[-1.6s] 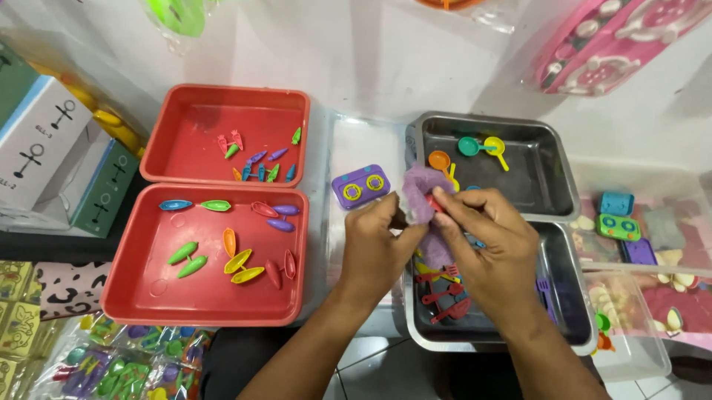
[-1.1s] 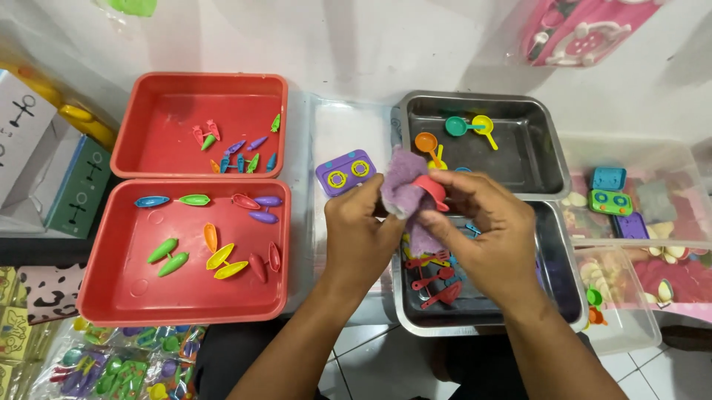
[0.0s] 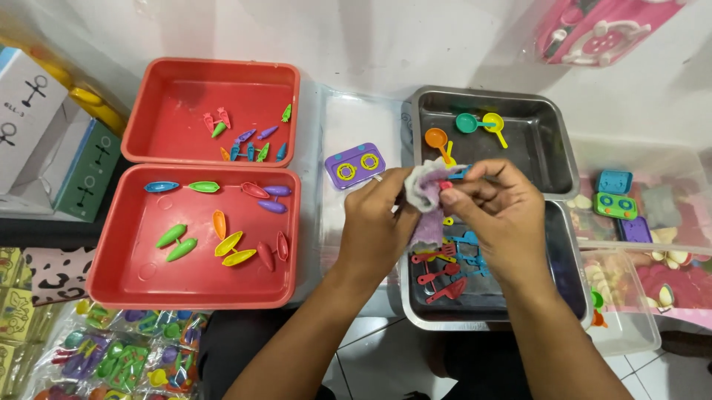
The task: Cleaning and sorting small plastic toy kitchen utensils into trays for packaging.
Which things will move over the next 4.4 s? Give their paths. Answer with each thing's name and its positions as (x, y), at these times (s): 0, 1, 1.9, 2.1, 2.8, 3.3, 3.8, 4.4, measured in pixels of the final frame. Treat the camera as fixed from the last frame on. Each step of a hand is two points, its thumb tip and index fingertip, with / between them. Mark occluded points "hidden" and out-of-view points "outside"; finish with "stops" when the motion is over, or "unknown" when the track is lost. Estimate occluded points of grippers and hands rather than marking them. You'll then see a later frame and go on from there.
purple cleaning cloth: (427, 198) (425, 201) (261, 152) (263, 156) (354, 164) (351, 162) (408, 178) (461, 195)
small red toy pot: (446, 188) hidden (368, 159) stops
yellow toy frying pan: (447, 158) (447, 158) (447, 158) (447, 158) (447, 158) (441, 150) (418, 154) (453, 171)
left hand: (421, 190)/(430, 177) (408, 204)/(411, 189) (219, 135)/(250, 130) (222, 136)/(248, 130) (322, 139)/(335, 135) (310, 137)/(325, 137) (379, 147)/(391, 148) (445, 191)/(451, 187)
right hand: (444, 193)/(458, 180) (440, 203)/(436, 183) (374, 142)/(370, 126) (439, 105)/(432, 119) (484, 157)/(466, 138) (456, 150)/(458, 142) (437, 173)/(443, 168) (476, 208)/(474, 222)

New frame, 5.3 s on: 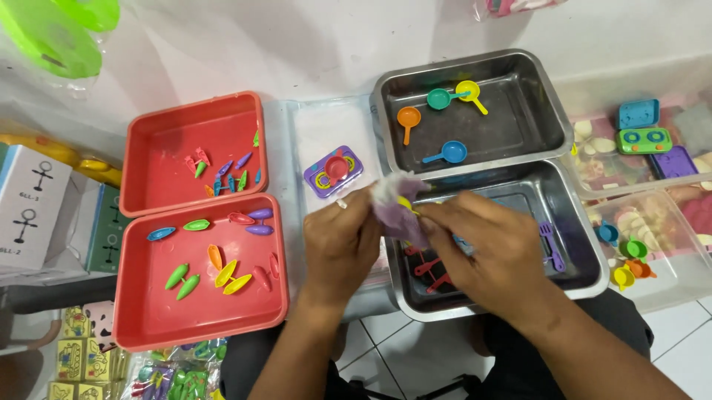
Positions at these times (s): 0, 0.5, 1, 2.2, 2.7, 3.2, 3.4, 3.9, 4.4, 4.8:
purple cleaning cloth: (397, 206) (403, 210) (384, 217) (390, 210) (411, 232) (410, 236) (401, 234) (359, 209) (224, 187) (269, 221)
yellow toy frying pan: (405, 203) (397, 199) (400, 217) (393, 187) (420, 212) (426, 212) (448, 192) (508, 139) (352, 217) (352, 217)
left hand: (380, 212)/(385, 201) (396, 208)/(404, 222) (359, 206)/(381, 185) (382, 192)/(408, 190) (418, 225)/(412, 237) (411, 234)/(407, 226) (410, 233)/(381, 248) (344, 214)/(351, 192) (216, 196)/(218, 178) (208, 190)/(261, 173)
right hand: (433, 228)/(420, 211) (426, 221)/(405, 212) (412, 224)/(399, 225) (409, 220)/(390, 221) (426, 217)/(416, 203) (437, 226)/(426, 200) (438, 223)/(423, 196) (514, 138)/(515, 119) (345, 189)/(351, 174) (338, 201)/(340, 160)

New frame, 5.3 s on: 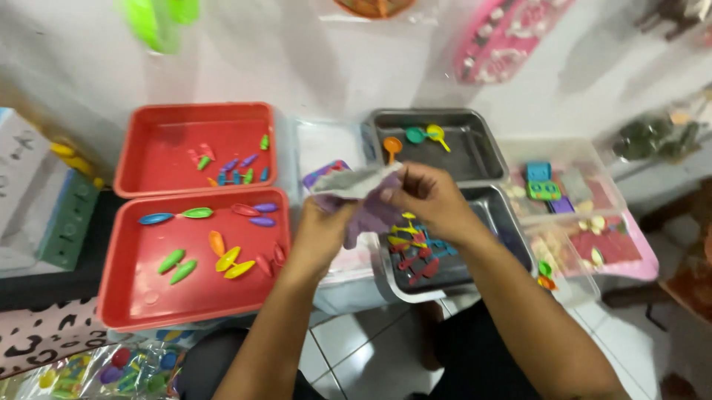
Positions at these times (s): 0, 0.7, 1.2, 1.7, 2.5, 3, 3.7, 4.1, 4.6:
purple cleaning cloth: (363, 198) (335, 170) (363, 174) (389, 190) (391, 185) (401, 189) (391, 188) (397, 185) (410, 191)
blue joined toy utensil set: hidden (441, 232) (462, 216) (404, 201) (435, 170) (427, 182) (417, 188) (424, 190) (421, 176)
left hand: (363, 194)/(369, 189) (332, 168)/(326, 166) (354, 173)/(361, 174) (385, 179)/(390, 187) (360, 174)/(385, 182) (391, 210)/(396, 193) (394, 183)/(396, 203) (403, 180)/(403, 188) (407, 188)/(411, 186)
right hand: (383, 196)/(384, 181) (442, 238)/(438, 229) (475, 219)/(472, 206) (417, 199)/(429, 181) (441, 175)/(437, 168) (434, 178)/(441, 169) (408, 213)/(411, 189) (409, 214)/(416, 176) (424, 189)/(435, 165)

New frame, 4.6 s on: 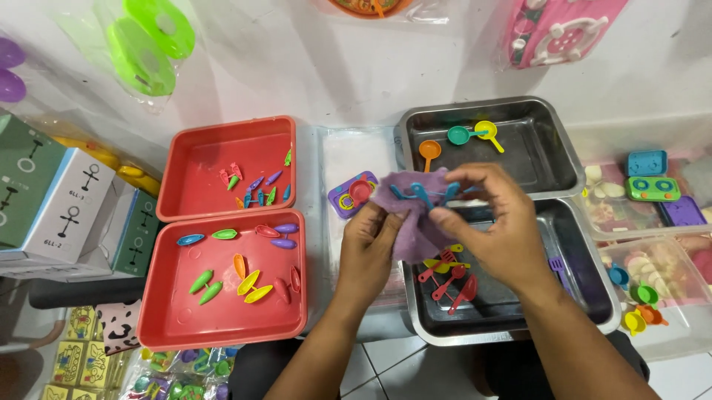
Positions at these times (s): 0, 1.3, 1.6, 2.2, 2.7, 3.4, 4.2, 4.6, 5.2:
purple cleaning cloth: (415, 214) (401, 205) (422, 226) (412, 231) (412, 232) (412, 215) (392, 202) (392, 205) (426, 232)
blue joined toy utensil set: (428, 196) (473, 184) (453, 195) (443, 213) (443, 216) (439, 183) (425, 180) (419, 185) (451, 243)
left hand: (410, 212)/(416, 207) (385, 201)/(396, 200) (424, 221)/(428, 209) (429, 228)/(420, 221) (430, 229)/(418, 222) (416, 209)/(417, 206) (384, 194)/(397, 202) (396, 199)/(404, 200) (435, 240)/(427, 242)
right hand: (432, 212)/(447, 179) (502, 176)/(503, 174) (469, 189)/(473, 181) (445, 218)/(444, 210) (441, 222)/(439, 215) (448, 198)/(445, 180) (434, 207)/(435, 205) (419, 225)/(411, 210) (451, 225)/(443, 200)

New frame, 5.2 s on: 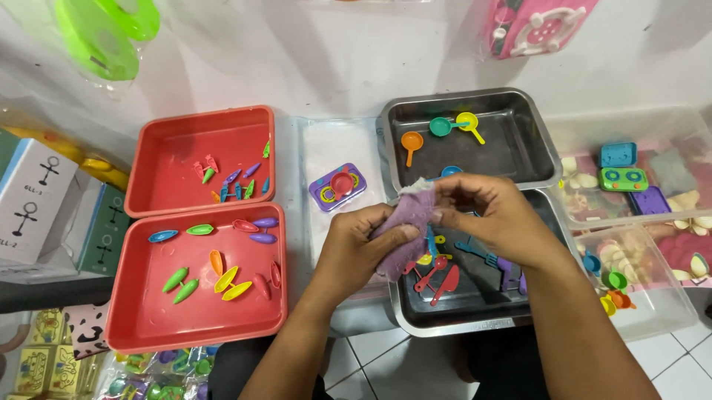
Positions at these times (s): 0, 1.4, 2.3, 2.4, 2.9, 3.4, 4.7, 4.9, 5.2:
purple cleaning cloth: (407, 226) (408, 219) (369, 202) (327, 192) (277, 210) (379, 217) (419, 206) (421, 209) (435, 197)
blue joined toy utensil set: (432, 237) (432, 202) (427, 186) (436, 162) (326, 218) stops
left hand: (416, 234)/(408, 237) (411, 218)/(404, 221) (356, 207)/(359, 192) (281, 203)/(318, 182) (277, 195)/(280, 197) (366, 230)/(353, 212) (217, 176)/(206, 177) (216, 156)/(188, 154) (187, 147)/(181, 149)
right hand: (432, 218)/(424, 194) (423, 197)/(429, 187) (451, 180)/(450, 168) (457, 167)/(457, 155) (366, 211)/(365, 188) (395, 228)/(403, 219) (428, 213)/(418, 191) (427, 215)/(415, 193) (444, 205)/(435, 185)

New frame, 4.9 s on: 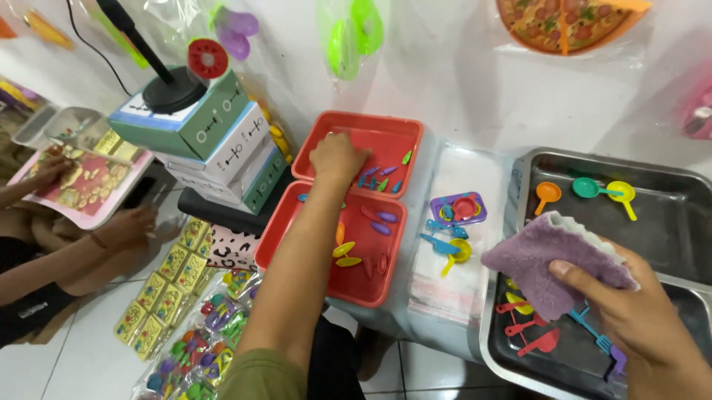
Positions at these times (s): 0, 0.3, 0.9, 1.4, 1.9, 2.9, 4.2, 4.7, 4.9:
purple cleaning cloth: (554, 262) (574, 256) (605, 224) (545, 238) (557, 245) (551, 248) (602, 238) (537, 246) (569, 240)
small red joined toy pair: hidden hidden (548, 216) (541, 230) (534, 243) hidden (543, 228) (533, 217) (565, 214)
left hand: (367, 153)/(346, 145) (349, 139)/(343, 140) (522, 203)/(525, 197) (540, 255)/(545, 231) (528, 261)/(539, 227) (528, 262)/(548, 228) (538, 236)/(538, 217) (534, 234)/(527, 220) (539, 239)/(548, 222)
right hand: (561, 270)/(552, 245) (583, 267)/(577, 245) (576, 231)/(606, 212) (553, 255)/(555, 225) (565, 253)/(564, 234) (561, 259)/(568, 238) (637, 244)/(632, 234) (541, 248)/(551, 231) (573, 251)/(583, 231)

